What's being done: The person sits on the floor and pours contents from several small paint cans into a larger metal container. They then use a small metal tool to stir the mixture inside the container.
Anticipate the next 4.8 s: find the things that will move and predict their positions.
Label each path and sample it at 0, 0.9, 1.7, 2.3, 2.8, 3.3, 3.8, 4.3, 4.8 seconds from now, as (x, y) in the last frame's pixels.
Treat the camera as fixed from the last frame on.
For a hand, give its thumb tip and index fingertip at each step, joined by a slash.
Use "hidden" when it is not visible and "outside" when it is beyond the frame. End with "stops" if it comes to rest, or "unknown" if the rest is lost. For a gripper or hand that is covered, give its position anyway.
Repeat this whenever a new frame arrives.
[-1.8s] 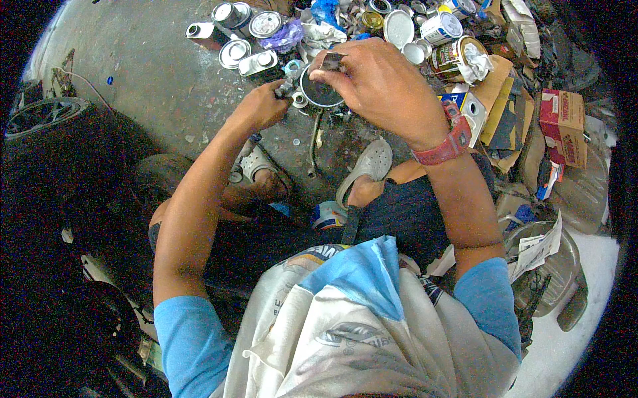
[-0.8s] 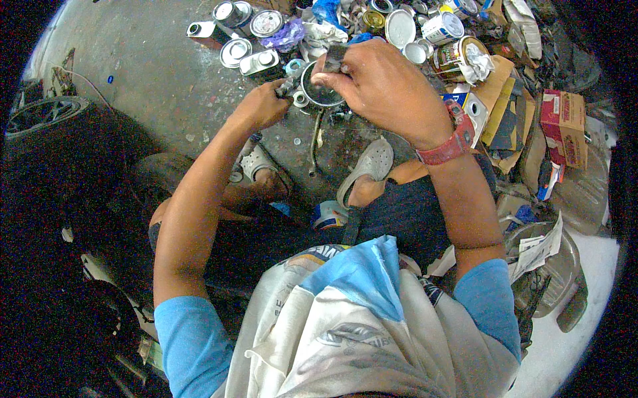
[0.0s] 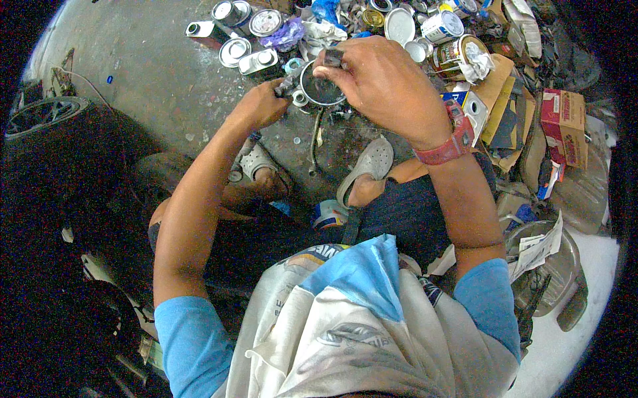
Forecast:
flat metal stirring stick: (333, 59) (333, 55) (332, 64) (345, 49) (335, 62) (331, 63) (330, 62) stops
right hand: (321, 78)/(339, 67) (321, 75)/(341, 67) (322, 80)/(340, 71) (328, 66)/(349, 61) (317, 74)/(331, 64) (318, 79)/(341, 72) (313, 78)/(342, 73) (319, 81)/(336, 73) (319, 78)/(337, 70)

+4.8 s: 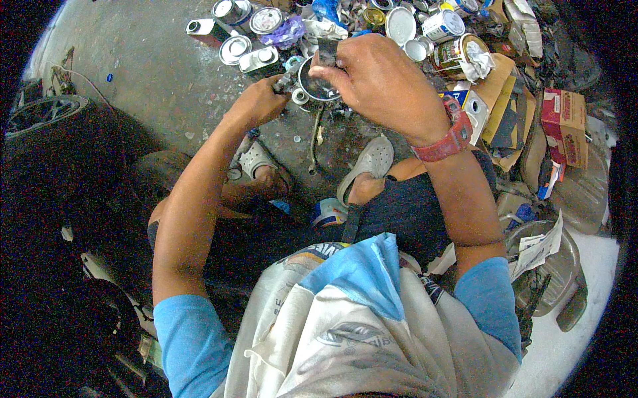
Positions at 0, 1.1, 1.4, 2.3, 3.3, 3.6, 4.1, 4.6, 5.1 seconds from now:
flat metal stirring stick: (327, 55) (331, 48) (332, 55) (328, 60) (329, 50) (325, 62) (308, 72) (293, 78) (295, 79)
left hand: (287, 96)/(285, 82) (284, 94)/(284, 80) (285, 96)/(285, 83) (285, 97)/(282, 82) (284, 94)/(282, 82) (275, 93)/(274, 77) (272, 96)/(272, 83) stops
right hand: (320, 74)/(338, 66) (315, 68)/(335, 63) (314, 71)/(343, 67) (311, 77)/(344, 71) (317, 70)/(336, 63) (310, 71)/(318, 66) (285, 83)/(305, 79) (271, 88)/(282, 81) (271, 88)/(282, 79)

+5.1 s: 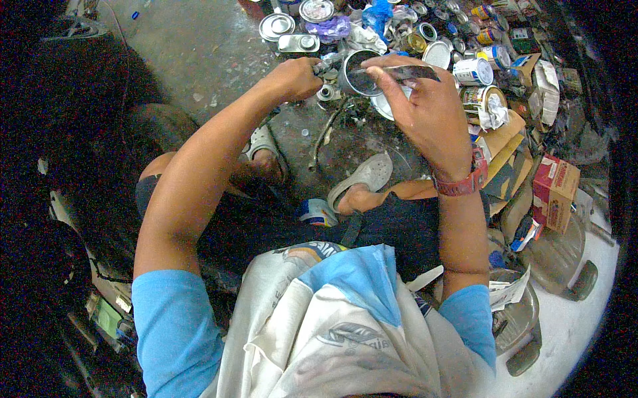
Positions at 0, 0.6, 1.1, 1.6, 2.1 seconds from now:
right hand: (372, 71)/(376, 68) (373, 69)/(388, 75) (374, 72)/(383, 70) (384, 64)/(387, 67) (380, 68)/(397, 81)

